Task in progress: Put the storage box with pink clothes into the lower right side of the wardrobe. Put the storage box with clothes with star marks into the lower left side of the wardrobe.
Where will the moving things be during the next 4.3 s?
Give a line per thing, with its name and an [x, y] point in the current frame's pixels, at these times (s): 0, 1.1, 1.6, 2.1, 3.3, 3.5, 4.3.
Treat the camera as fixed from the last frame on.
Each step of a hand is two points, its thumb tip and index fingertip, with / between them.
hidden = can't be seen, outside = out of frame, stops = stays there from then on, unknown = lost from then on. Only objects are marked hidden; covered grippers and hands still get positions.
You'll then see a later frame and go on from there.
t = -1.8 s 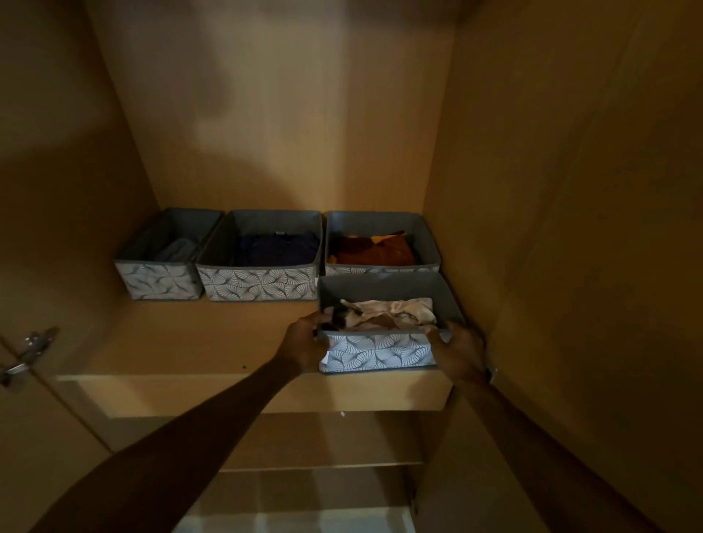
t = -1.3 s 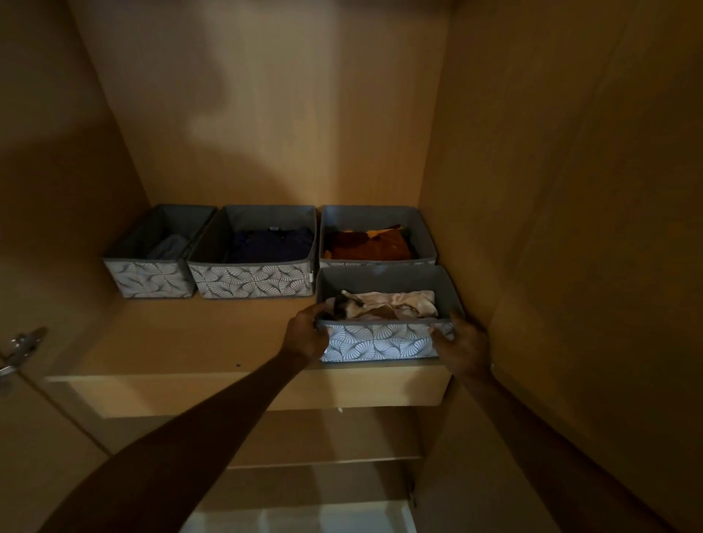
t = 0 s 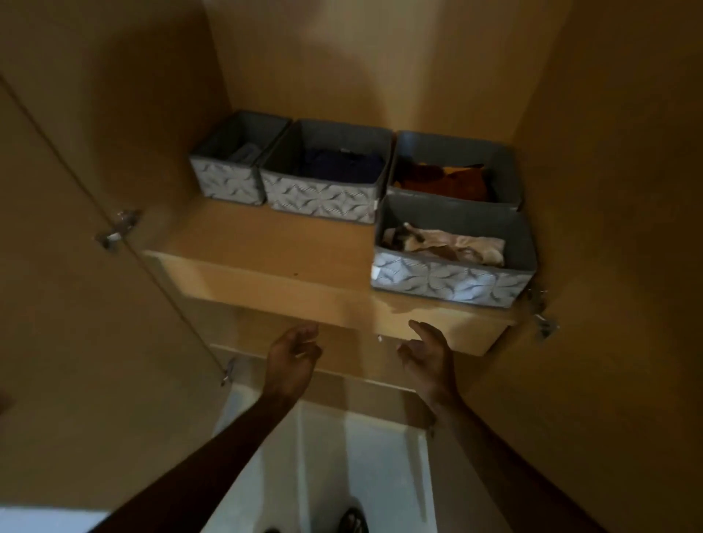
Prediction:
left hand: [317, 351]/[316, 334] outside unknown
right hand: [399, 349]/[407, 326] outside unknown

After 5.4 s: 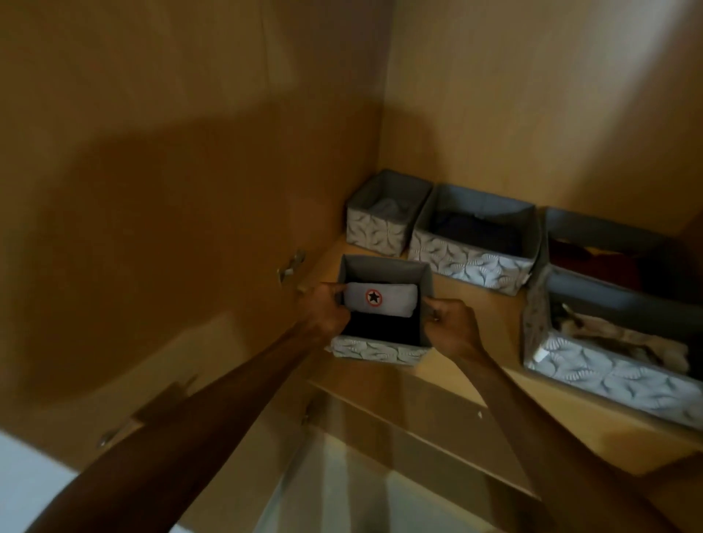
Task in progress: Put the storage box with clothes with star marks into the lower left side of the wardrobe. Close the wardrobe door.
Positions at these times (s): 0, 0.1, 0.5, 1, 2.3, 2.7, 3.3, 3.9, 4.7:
small storage box with star-marked clothes: [382, 310] [384, 294] [382, 271] [368, 265] [354, 254] stops
left hand: [342, 306]/[353, 296] [349, 281]/[355, 271] [362, 269]/[362, 261] [338, 295]/[345, 256] [315, 287]/[333, 239] [317, 286]/[331, 239] [345, 294]/[348, 276] [356, 424]/[359, 409] outside
right hand: [430, 323]/[416, 299] [431, 304]/[414, 290] [395, 274]/[406, 259] [380, 279]/[393, 256] [367, 268]/[370, 250] [364, 268]/[369, 250] [392, 287]/[392, 271] [411, 419]/[407, 410] outside

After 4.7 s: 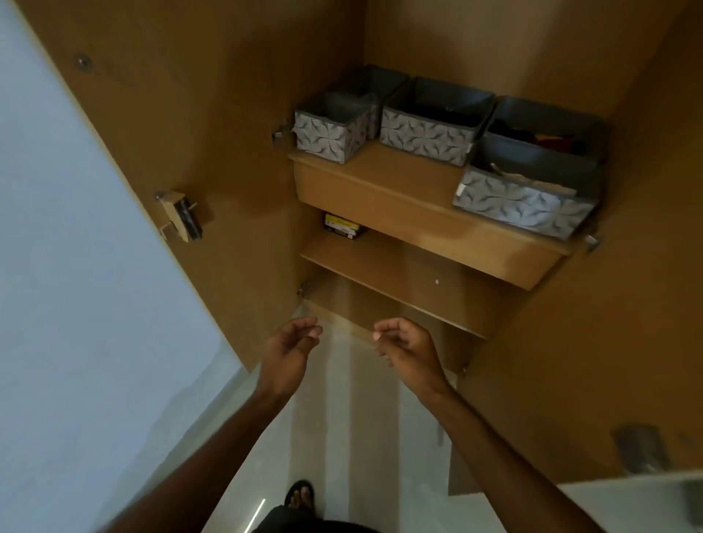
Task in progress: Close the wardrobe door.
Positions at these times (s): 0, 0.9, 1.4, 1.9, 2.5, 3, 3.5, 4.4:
wooden wardrobe door with metal handle: [621, 319] outside outside [687, 188] [582, 99] [561, 73] [573, 71] [572, 46]
left hand: [314, 334]/[319, 322] outside outside [538, 338]/[544, 302] [418, 163]/[444, 169] [409, 95]/[434, 112] [417, 85]/[439, 101] [254, 184]/[256, 174]
right hand: [375, 337]/[375, 332] outside outside [585, 322]/[587, 320] [440, 192]/[444, 191] [430, 145]/[434, 151] [434, 129]/[437, 129] [313, 174]/[318, 166]

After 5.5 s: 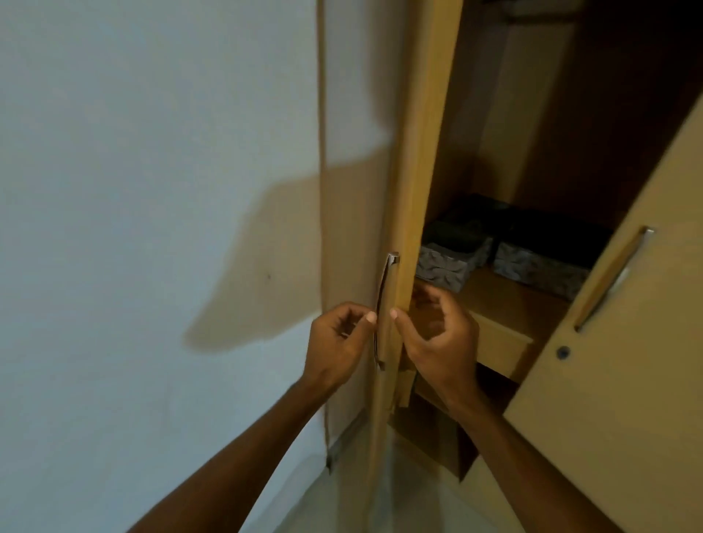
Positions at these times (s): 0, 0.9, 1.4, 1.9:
wooden wardrobe door with metal handle: [409, 225] [509, 181] [510, 184] [527, 201]
left hand: [371, 315]/[377, 317] [569, 282]/[563, 284] [572, 274]/[568, 275] [546, 276]/[538, 260]
right hand: [395, 310]/[415, 287] [608, 267]/[692, 231] [613, 254]/[693, 216] [600, 283]/[670, 239]

